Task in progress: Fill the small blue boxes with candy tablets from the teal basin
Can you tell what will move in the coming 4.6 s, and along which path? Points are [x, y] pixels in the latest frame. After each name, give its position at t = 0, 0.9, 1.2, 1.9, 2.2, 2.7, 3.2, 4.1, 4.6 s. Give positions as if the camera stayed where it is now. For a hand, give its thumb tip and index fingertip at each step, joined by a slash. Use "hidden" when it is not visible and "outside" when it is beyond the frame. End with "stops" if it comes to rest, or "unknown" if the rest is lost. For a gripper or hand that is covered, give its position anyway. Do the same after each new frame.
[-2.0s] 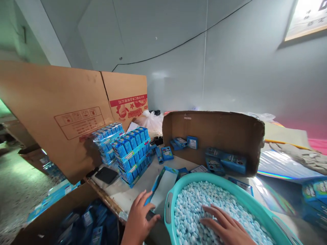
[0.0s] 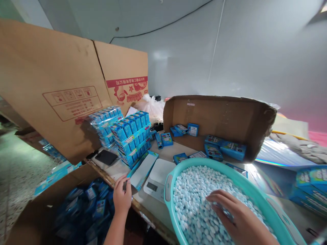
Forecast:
left hand: [129, 181]/[129, 180] [130, 181]/[131, 181] [130, 181]/[130, 181] [128, 181]/[130, 179] [128, 182]/[130, 180] [128, 181]/[130, 180] [128, 182]/[130, 180] [167, 157]/[166, 155] unknown
right hand: [212, 203]/[205, 202] [217, 201]/[209, 200] [211, 205]/[206, 202] [213, 203]/[207, 203] [215, 203]/[209, 199] [208, 207]/[204, 201] [209, 205]/[204, 205] [212, 204]/[208, 207] [214, 208]/[209, 210]

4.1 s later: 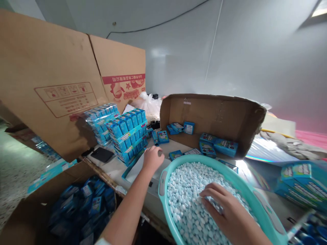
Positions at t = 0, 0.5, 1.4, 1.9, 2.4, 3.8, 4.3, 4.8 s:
small blue candy box with round opening: [176, 155] [176, 155] [176, 155] [175, 153] [174, 152] [201, 178] [232, 172] [250, 176]
small blue candy box: hidden hidden hidden hidden hidden [199, 198] [223, 183] [231, 177]
right hand: [202, 198]/[199, 200] [204, 201]/[200, 203] [209, 194]/[203, 194] [197, 203]/[191, 191] [191, 200]/[189, 192] [204, 195]/[203, 177] [231, 180]/[230, 171] [246, 180]/[245, 171]

